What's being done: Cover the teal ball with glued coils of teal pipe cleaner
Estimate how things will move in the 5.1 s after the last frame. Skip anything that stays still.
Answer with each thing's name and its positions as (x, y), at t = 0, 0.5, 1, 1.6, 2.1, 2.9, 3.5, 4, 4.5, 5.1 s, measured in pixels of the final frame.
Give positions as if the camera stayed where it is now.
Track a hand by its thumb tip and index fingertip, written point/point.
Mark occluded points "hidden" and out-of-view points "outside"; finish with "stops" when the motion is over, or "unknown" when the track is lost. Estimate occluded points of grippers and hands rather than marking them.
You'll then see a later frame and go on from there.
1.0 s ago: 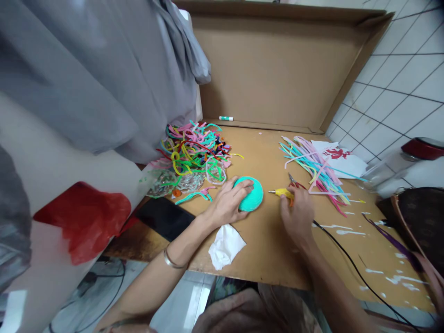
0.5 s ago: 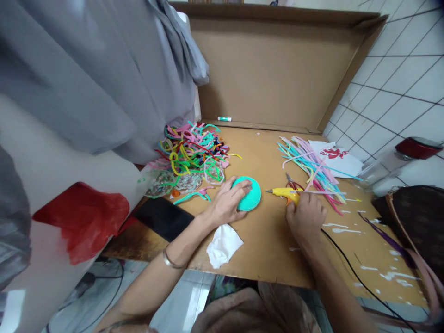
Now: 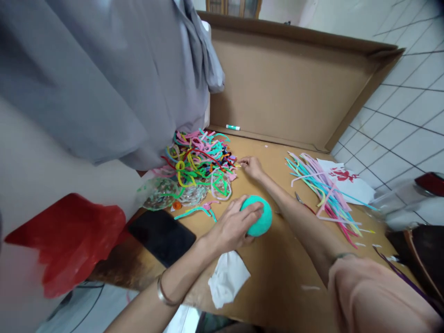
yellow hot glue gun: (303, 221) (305, 221) (307, 222) (307, 222) (307, 222) (307, 222) (307, 222) (301, 219) (304, 194) (296, 206)
short teal pipe cleaner: hidden hidden (246, 153) (257, 143) (281, 299) (269, 274) (263, 262) stops
right hand: (242, 165)/(236, 165) (239, 165)/(236, 167) (250, 159)/(249, 164) (264, 147)/(265, 154) (280, 278)/(287, 299) (252, 267)/(238, 250) (289, 235)/(293, 226) (301, 226)/(311, 225) (302, 205)/(310, 201) (294, 214)/(302, 208)

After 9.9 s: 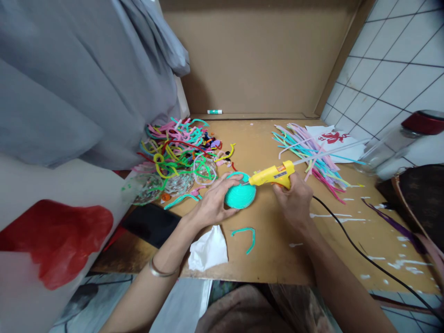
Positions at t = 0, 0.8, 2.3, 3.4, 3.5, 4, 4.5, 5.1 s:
yellow hot glue gun: (276, 174) (280, 171) (291, 190) (292, 193) (292, 194) stops
right hand: (277, 183)/(279, 180) (276, 180)/(282, 178) (290, 195)/(301, 196) (287, 198)/(305, 200) (287, 196)/(304, 197) (249, 187)/(245, 178) (253, 193)/(250, 193) (252, 242)/(248, 247)

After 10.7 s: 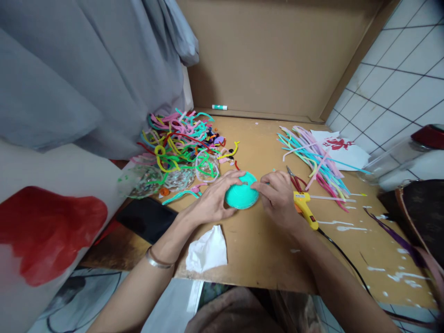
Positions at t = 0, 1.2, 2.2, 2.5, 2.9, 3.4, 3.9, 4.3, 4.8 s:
short teal pipe cleaner: (250, 187) (252, 186) (252, 186) (252, 185) (268, 166) (267, 169) (267, 170) (264, 173) (258, 177)
left hand: (237, 208)/(245, 185) (237, 208)/(248, 185) (237, 208)/(247, 186) (240, 210)/(245, 188) (246, 216)/(242, 190) (251, 215)/(246, 188) (247, 207)/(247, 188) (244, 210)/(245, 190) (241, 213)/(245, 194)
right hand: (262, 185)/(252, 190) (263, 185)/(252, 188) (264, 185)/(253, 189) (262, 185)/(253, 189) (259, 187)/(248, 188) (258, 189)/(248, 188) (259, 191)/(250, 192) (256, 192)/(248, 194) (253, 195)/(247, 198)

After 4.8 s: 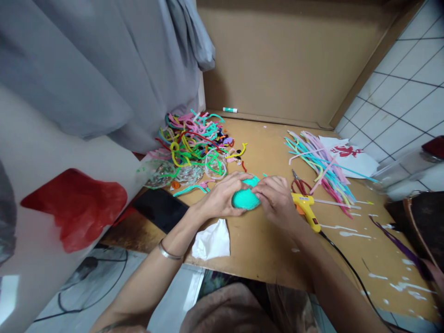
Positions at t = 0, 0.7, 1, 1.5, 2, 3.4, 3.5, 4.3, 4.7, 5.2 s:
short teal pipe cleaner: (264, 176) (266, 193) (267, 193) (269, 182) (259, 186) (261, 189) (261, 188) (268, 178) (263, 172) (254, 173)
right hand: (258, 193)/(252, 195) (261, 194)/(258, 185) (275, 185)/(267, 178) (258, 187)/(246, 183) (258, 189)/(247, 178) (256, 190)/(252, 179) (256, 190)/(252, 178) (256, 193)/(253, 192) (259, 189)/(252, 191) (258, 187)/(250, 191)

